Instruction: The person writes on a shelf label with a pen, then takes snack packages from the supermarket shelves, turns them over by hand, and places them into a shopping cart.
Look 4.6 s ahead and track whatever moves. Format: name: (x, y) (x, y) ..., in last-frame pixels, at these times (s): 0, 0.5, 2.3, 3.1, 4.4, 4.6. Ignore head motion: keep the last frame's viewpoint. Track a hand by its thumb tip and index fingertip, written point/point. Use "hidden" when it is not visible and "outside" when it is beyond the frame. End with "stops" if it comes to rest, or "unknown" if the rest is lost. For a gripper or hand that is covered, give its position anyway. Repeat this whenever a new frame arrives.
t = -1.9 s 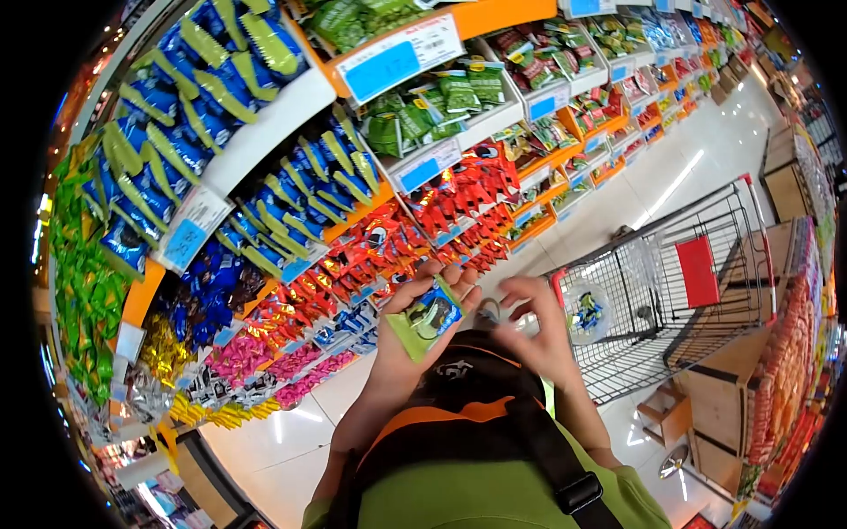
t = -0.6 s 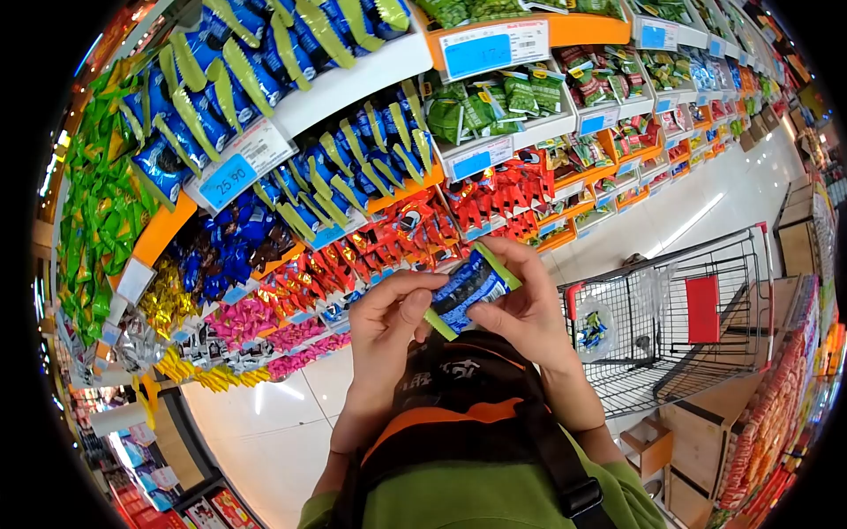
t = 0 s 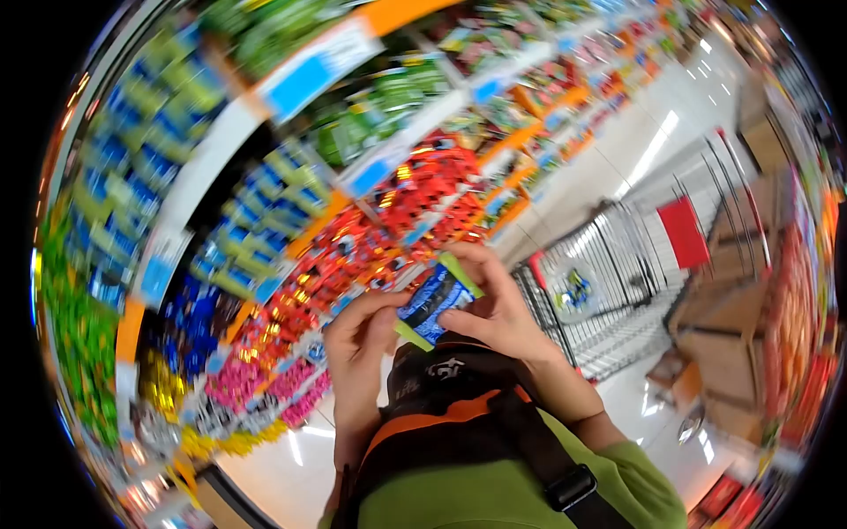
blue and green snack packet: (435, 303) (584, 290) hidden hidden hidden hidden
left hand: (387, 309)/(398, 298) (468, 266)/(481, 265) (228, 231)/(195, 197) (105, 247)/(67, 222) (104, 241)/(67, 228) (107, 237)/(71, 225)
right hand: (445, 317)/(452, 248) (580, 301)/(584, 305) (601, 246)/(607, 239) (110, 155)/(90, 141) (123, 146)/(101, 140) (118, 150)/(94, 135)

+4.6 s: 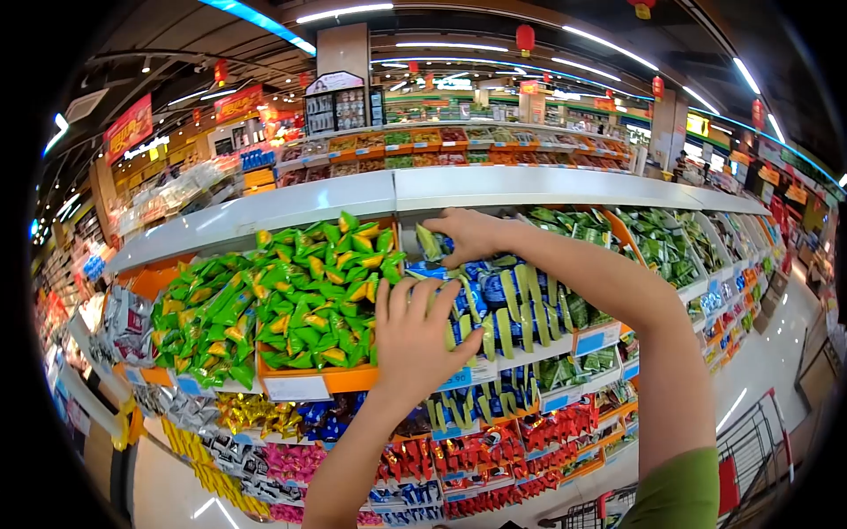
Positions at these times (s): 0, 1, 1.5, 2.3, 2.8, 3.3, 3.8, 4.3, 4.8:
blue and green snack packet: (434, 242) (456, 209) (595, 306) (550, 443) (557, 459) (552, 456) (544, 452) (548, 441) (560, 424)
blue and green snack packet: hidden hidden hidden hidden (511, 493) (531, 488) (528, 478) (529, 464) (544, 447)
blue and green snack packet: hidden hidden (536, 382) (519, 470) (503, 506) (517, 501) (516, 494) (521, 484) (530, 491)
left hand: (471, 329)/(454, 290) (471, 330)/(455, 289) (550, 440)/(468, 337) (534, 478)/(518, 442) (501, 520)/(508, 479) (529, 520)/(532, 478) (525, 510)/(527, 469) (531, 495)/(530, 459) (534, 498)/(540, 469)
right hand: (449, 267)/(426, 227) (452, 234)/(444, 199) (590, 336)/(549, 294) (537, 460)/(528, 438) (541, 485)/(534, 451) (562, 470)/(549, 438) (546, 468)/(544, 436) (558, 451)/(546, 456) (557, 448)/(552, 439)

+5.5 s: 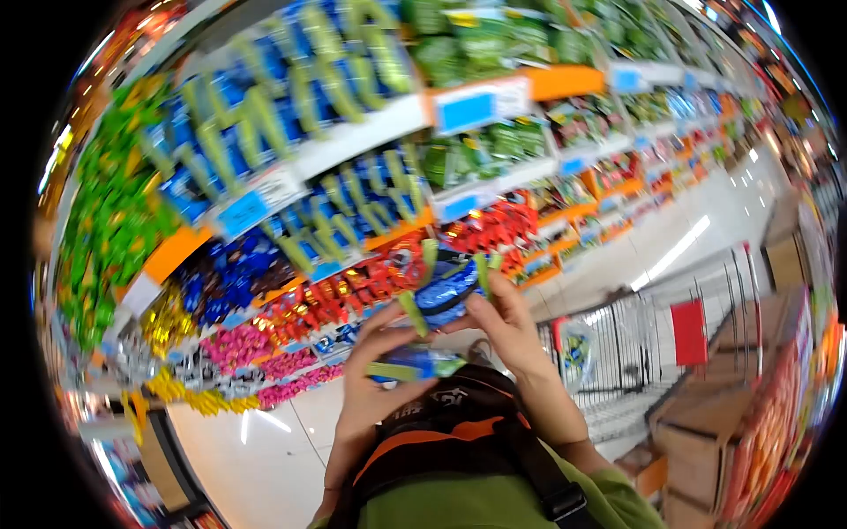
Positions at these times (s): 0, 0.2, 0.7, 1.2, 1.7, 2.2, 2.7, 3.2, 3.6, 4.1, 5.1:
blue and green snack packet: (454, 263) (513, 311) (582, 349) hidden hidden hidden hidden hidden hidden hidden hidden
blue and green snack packet: (443, 295) (503, 321) (581, 356) hidden hidden hidden hidden hidden hidden hidden hidden
blue and green snack packet: (413, 366) (403, 336) (447, 329) (465, 315) (441, 302) (433, 310) (437, 327) (454, 326) (473, 338) (493, 316) (485, 325)
blue and green snack packet: hidden hidden hidden hidden (430, 353) (422, 358) (419, 365) (419, 361) (401, 323) (439, 314) (426, 327)
left hand: (431, 377)/(413, 330) (379, 342)/(396, 309) (433, 330)/(434, 300) (457, 320)/(448, 292) (417, 321)/(417, 298) (408, 328)/(409, 302) (408, 328)/(422, 308) (396, 322)/(408, 293) (413, 345)/(367, 270) (428, 349)/(391, 287) (420, 346)/(387, 310)
right hand: (470, 297)/(457, 274) (525, 325)/(516, 315) (592, 357)/(583, 363) (503, 324)/(502, 289) (465, 327)/(486, 261) (439, 344)/(465, 268) (441, 356)/(451, 283) (450, 349)/(468, 298) (446, 358)/(450, 309) (459, 337)/(456, 285) (445, 351)/(449, 296)

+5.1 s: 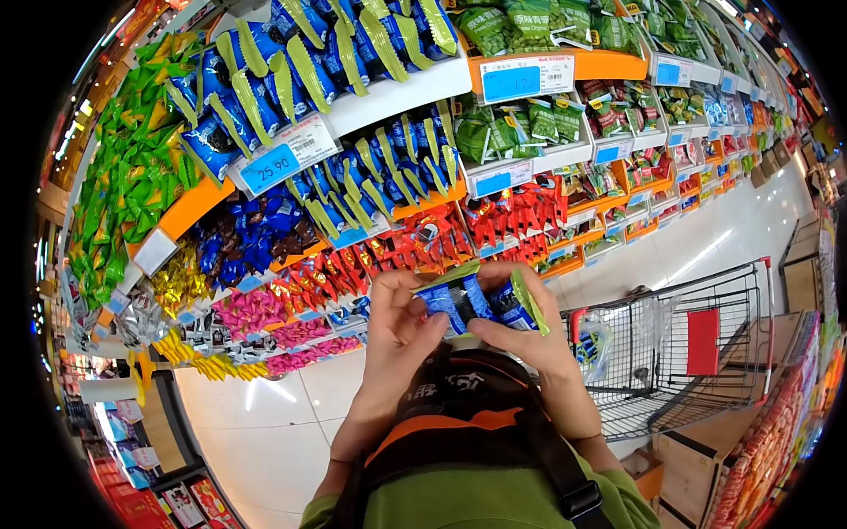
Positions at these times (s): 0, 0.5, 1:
blue and green snack packet: (515, 304) (535, 286) (537, 281)
left hand: (445, 321)/(415, 280) (455, 316)/(427, 270) (462, 315)/(434, 272)
right hand: (471, 328)/(480, 271) (487, 299)/(497, 262) (490, 294)/(502, 259)

